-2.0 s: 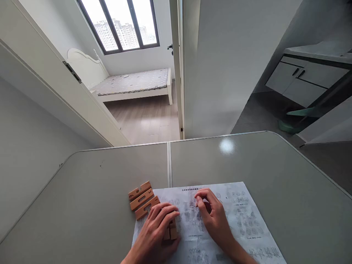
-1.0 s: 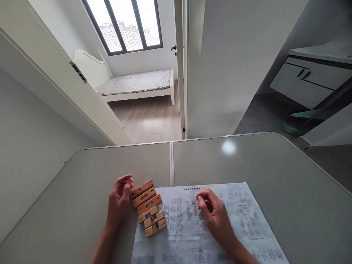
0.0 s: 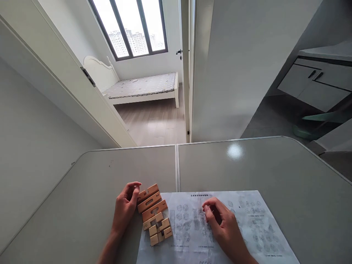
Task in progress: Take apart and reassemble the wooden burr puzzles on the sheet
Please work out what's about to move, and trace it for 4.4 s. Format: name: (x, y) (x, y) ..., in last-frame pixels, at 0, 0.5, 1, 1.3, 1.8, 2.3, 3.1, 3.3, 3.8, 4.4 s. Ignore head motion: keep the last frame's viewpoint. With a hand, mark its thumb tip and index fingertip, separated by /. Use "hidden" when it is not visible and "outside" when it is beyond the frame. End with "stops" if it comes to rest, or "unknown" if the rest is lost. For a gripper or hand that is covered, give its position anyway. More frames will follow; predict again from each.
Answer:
flat wooden slat with round notch (marked 3): (148, 193) (148, 193) (148, 193) (148, 193) (148, 193) (148, 193) (154, 192) (154, 191) (157, 192) (159, 188)
flat slotted wooden slat (marked 2): (150, 202) (150, 202) (150, 202) (150, 202) (150, 202) (150, 202) (154, 200) (155, 199) (159, 194) (161, 190)
flat slotted wooden slat (marked 1): (155, 210) (155, 210) (155, 210) (155, 210) (155, 210) (155, 210) (157, 206) (158, 205) (162, 196) (163, 192)
left hand: (140, 186)/(141, 187) (141, 187)/(142, 187) (143, 189)/(144, 189) (151, 193)/(149, 191) (148, 193)/(147, 191) (155, 203)/(151, 194) (153, 206)/(146, 205) (152, 207)/(146, 205) (152, 198)/(150, 201) (152, 193)/(151, 196)

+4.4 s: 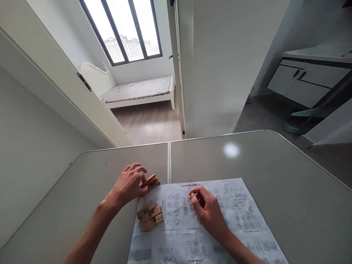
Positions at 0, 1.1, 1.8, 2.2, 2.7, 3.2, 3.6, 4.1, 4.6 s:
flat wooden slat with round notch (marked 3): (150, 180) (157, 176) (191, 183) (185, 182) (186, 181) (186, 184) (181, 183) (194, 191) (185, 187)
flat slotted wooden slat (marked 2): (152, 182) (160, 179) (193, 186) (188, 187) (191, 185) (196, 189) (200, 189) (200, 181) (194, 179)
flat slotted wooden slat (marked 1): (155, 184) (163, 182) (201, 192) (205, 193) (203, 189) (204, 190) (209, 189) (210, 185) (204, 188)
left hand: (145, 186)/(144, 189) (156, 185)/(154, 186) (195, 192)/(196, 192) (189, 191)/(194, 187) (192, 188)/(193, 182) (189, 193)/(192, 187) (186, 191)/(188, 188) (187, 193)/(192, 194) (179, 189)/(183, 190)
right hand: (192, 194)/(190, 200) (191, 193)/(190, 201) (200, 185)/(197, 196) (201, 184)/(200, 199) (195, 187)/(194, 186) (196, 185)/(192, 190) (200, 183)/(201, 195) (204, 180)/(200, 188) (198, 185)/(191, 179)

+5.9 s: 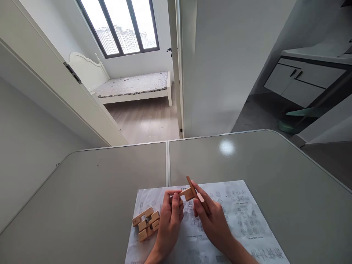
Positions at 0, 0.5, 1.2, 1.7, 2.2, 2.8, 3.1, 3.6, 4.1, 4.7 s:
flat wooden slat with round notch (marked 3): (186, 195) (186, 194) (189, 195) (189, 196) (191, 192) (191, 195) (191, 195) (191, 194) (183, 195) (177, 190)
flat slotted wooden slat (marked 2): (193, 190) (192, 192) (194, 194) (192, 194) (190, 195) (191, 199) (191, 199) (191, 200) (183, 194) (178, 190)
flat slotted wooden slat (marked 1): (203, 203) (206, 197) (207, 196) (206, 195) (205, 195) (204, 194) (203, 194) (203, 194) (214, 197) (204, 191)
left hand: (177, 194)/(182, 198) (176, 193)/(181, 198) (179, 196)/(183, 199) (180, 195)/(185, 201) (183, 196)/(187, 198) (187, 199)/(190, 203) (187, 199)/(191, 202) (187, 200)/(192, 202) (179, 194)/(186, 198) (176, 191)/(180, 198)
right hand: (195, 199)/(191, 182) (198, 195)/(189, 180) (200, 196)/(189, 181) (197, 196)/(188, 182) (196, 195)/(190, 205) (196, 196)/(191, 202) (195, 196)/(197, 208) (197, 195)/(195, 206) (213, 180)/(204, 187) (203, 187)/(195, 189)

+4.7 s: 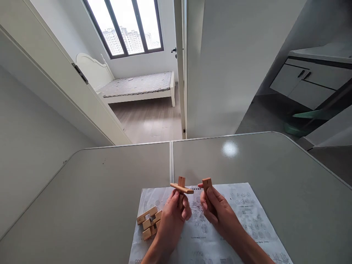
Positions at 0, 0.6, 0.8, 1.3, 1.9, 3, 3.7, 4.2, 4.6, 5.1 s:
flat wooden slat with round notch (marked 3): (181, 189) (187, 192) (190, 190) (193, 191) (190, 199) (194, 198) (193, 197) (193, 198) (193, 197) (193, 195)
flat slotted wooden slat (marked 2): (182, 189) (187, 192) (186, 190) (187, 192) (193, 197) (196, 192) (195, 191) (195, 194) (192, 197) (192, 194)
flat slotted wooden slat (marked 1): (208, 191) (204, 197) (199, 202) (198, 204) (191, 197) (194, 192) (194, 192) (193, 194) (191, 197) (191, 194)
left hand: (181, 190)/(185, 197) (185, 193)/(189, 199) (188, 195)/(191, 197) (189, 197)/(193, 203) (188, 197)/(191, 212) (188, 204)/(196, 220) (187, 203)/(193, 220) (189, 207)/(193, 225) (188, 203)/(189, 223) (183, 198)/(186, 217)
right hand: (207, 187)/(199, 189) (204, 194)/(197, 196) (199, 202)/(191, 202) (200, 204)/(192, 201) (202, 195)/(195, 197) (203, 193)/(200, 196) (202, 193)/(199, 197) (203, 194)/(200, 199) (201, 197)/(199, 202) (197, 200)/(195, 207)

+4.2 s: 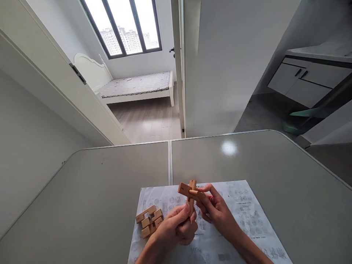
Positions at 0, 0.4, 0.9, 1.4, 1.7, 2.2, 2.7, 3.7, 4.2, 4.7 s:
flat wooden slat with round notch (marked 3): (191, 197) (191, 195) (191, 194) (203, 181) (222, 179) (228, 176) stops
flat slotted wooden slat (marked 2): (193, 192) (191, 195) (190, 192) (203, 181) (222, 179) (227, 176) stops
flat slotted wooden slat (marked 1): (191, 192) (190, 195) (189, 192) (204, 181) (222, 180) (229, 177) stops
pale notched wooden bar: (146, 213) (146, 213) (146, 213) (146, 213) (146, 213) (146, 213) (146, 213) (158, 206) (184, 199) (180, 203)
pale notched wooden bar: (152, 219) (152, 219) (152, 219) (152, 219) (152, 219) (152, 219) (156, 216) (163, 212) (187, 203) (186, 204)
pale notched wooden bar: (152, 227) (152, 227) (152, 227) (152, 227) (152, 227) (152, 227) (156, 225) (164, 219) (188, 211) (190, 213)
left hand: (187, 205)/(191, 222) (187, 201)/(188, 221) (181, 196)/(184, 215) (176, 191)/(186, 210) (178, 192)/(186, 210) (183, 195)/(187, 210) (178, 223)/(176, 221) (161, 221)/(158, 205) (189, 209)/(187, 195) (180, 227)/(182, 200)
right hand: (201, 192)/(198, 197) (199, 195)/(197, 200) (195, 198)/(193, 205) (205, 187)/(200, 197) (218, 182)/(212, 192) (221, 181)/(213, 187) (199, 193)/(199, 200) (193, 197)/(194, 204) (196, 194)/(196, 201) (194, 196)/(193, 203)

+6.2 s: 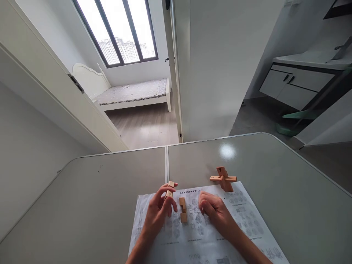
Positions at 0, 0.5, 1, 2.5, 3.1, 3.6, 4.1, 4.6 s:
pale notched wooden bar: (171, 190) (172, 192) hidden (186, 205) (179, 199) (175, 201) (179, 205) (181, 208)
pale notched wooden bar: (203, 199) (198, 194) (197, 194) (190, 213) (195, 194) (194, 198) (191, 201) (193, 208)
right hand: (200, 199)/(206, 216) (197, 196)/(195, 205) (194, 198)/(191, 194) (188, 220)/(187, 214) (194, 197)/(194, 197) (197, 195)/(191, 198) (198, 195)/(194, 198) (195, 205)/(194, 207)

